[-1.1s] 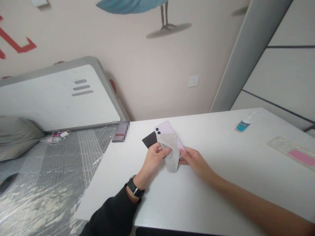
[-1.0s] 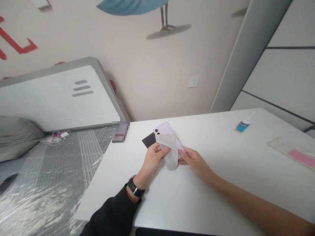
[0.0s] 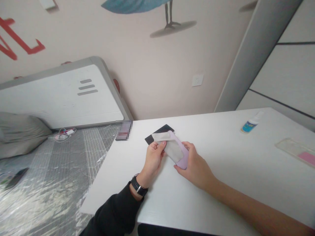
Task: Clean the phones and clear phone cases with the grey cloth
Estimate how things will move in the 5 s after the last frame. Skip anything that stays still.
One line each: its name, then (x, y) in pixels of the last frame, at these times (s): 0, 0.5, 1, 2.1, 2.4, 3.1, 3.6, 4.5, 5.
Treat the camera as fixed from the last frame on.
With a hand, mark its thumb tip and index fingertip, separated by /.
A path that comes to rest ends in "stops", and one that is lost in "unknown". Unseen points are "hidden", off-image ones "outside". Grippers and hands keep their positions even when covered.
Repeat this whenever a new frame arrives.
lilac smartphone: (177, 150) (174, 148) (173, 157) (172, 156) (174, 146) (177, 153) (177, 158) (176, 158) (173, 152)
grey cleaning cloth: (169, 146) (169, 144) (169, 146) (168, 147) (174, 148) (172, 154) (171, 158) (173, 153) (170, 149)
left hand: (168, 141)/(167, 140) (165, 138)/(170, 142) (170, 142)/(169, 142) (168, 142)/(168, 143) (178, 150)/(174, 151) (176, 148)/(169, 138) (164, 137)/(166, 142) (169, 142)/(172, 146) (166, 139)/(168, 139)
right hand: (177, 164)/(181, 144) (178, 160)/(175, 149) (176, 156)/(171, 167) (174, 168)/(169, 160) (177, 161)/(171, 152) (173, 161)/(171, 153) (175, 168)/(169, 157) (176, 164)/(172, 156) (176, 157)/(175, 152)

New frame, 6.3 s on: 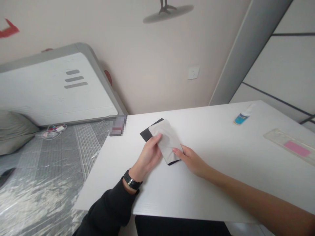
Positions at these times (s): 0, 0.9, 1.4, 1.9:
lilac smartphone: (167, 143) (168, 150) (168, 153) (169, 154)
grey cleaning cloth: (166, 140) (169, 147) (178, 158) hidden
left hand: (162, 133)/(168, 133) (170, 140)/(169, 145) (173, 147)/(176, 150) unknown
right hand: (171, 148)/(170, 153) (180, 142)/(179, 141) (171, 150)/(175, 131) (172, 147)/(175, 132)

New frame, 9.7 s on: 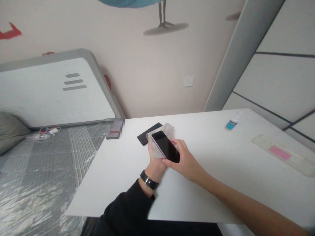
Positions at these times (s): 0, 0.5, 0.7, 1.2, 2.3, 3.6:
grey cleaning cloth: (160, 141) (157, 135) (160, 139) hidden (164, 138) (165, 138)
left hand: (154, 130)/(166, 129) (147, 132)/(155, 128) (152, 129)/(161, 126) unknown
right hand: (164, 158)/(168, 141) (168, 158)/(167, 136) (168, 155)/(169, 132) (164, 161)/(165, 136) (165, 155)/(173, 142) (166, 157)/(172, 132)

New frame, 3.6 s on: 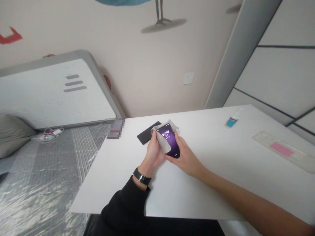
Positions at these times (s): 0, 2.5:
lilac smartphone: (169, 141) (175, 136)
grey cleaning cloth: (164, 137) (173, 141)
left hand: (155, 129)/(167, 127) (174, 140)/(177, 135)
right hand: (165, 155)/(171, 130) (176, 143)/(176, 127)

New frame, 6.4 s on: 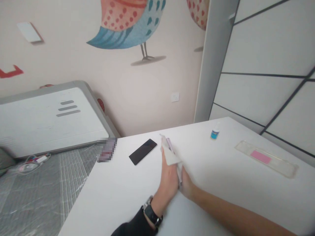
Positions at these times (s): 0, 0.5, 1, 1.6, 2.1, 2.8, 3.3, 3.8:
lilac smartphone: (174, 160) (175, 155) (168, 158) (167, 159) (173, 161) (162, 149) (159, 154) (162, 155)
grey cleaning cloth: (170, 154) (163, 150) (160, 162) (162, 163) (167, 166) (161, 165) (155, 161) (149, 156)
left hand: (180, 156)/(171, 143) (169, 150)/(163, 138) (160, 149)/(168, 149) (168, 152)/(170, 151) (174, 157)/(176, 155) (169, 156)/(166, 150) (159, 149)/(157, 148) (151, 151)/(152, 146)
right hand: (169, 160)/(160, 158) (175, 147)/(166, 149) (171, 151)/(172, 140) (170, 152)/(173, 138) (171, 149)/(168, 143) (168, 155)/(164, 142) (165, 165)/(159, 146) (170, 165)/(159, 147)

